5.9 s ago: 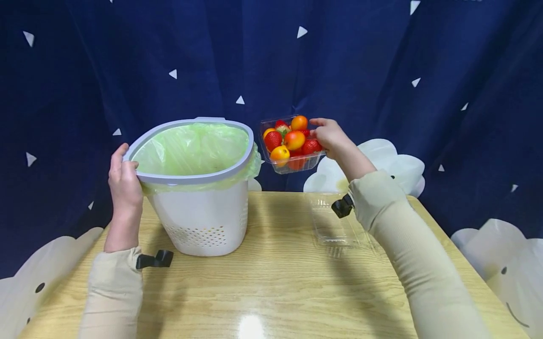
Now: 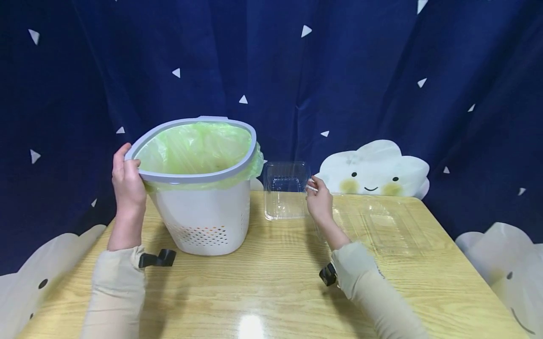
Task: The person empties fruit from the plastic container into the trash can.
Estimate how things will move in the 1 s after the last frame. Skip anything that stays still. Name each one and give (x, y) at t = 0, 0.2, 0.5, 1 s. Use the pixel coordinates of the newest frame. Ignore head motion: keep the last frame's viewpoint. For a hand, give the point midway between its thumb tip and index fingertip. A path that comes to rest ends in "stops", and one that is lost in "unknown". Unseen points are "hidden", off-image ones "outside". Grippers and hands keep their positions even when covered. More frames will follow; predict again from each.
clear plastic container: (287, 191) (284, 201) (281, 212) (278, 221)
right hand: (313, 182) (309, 191) (305, 201) (302, 209)

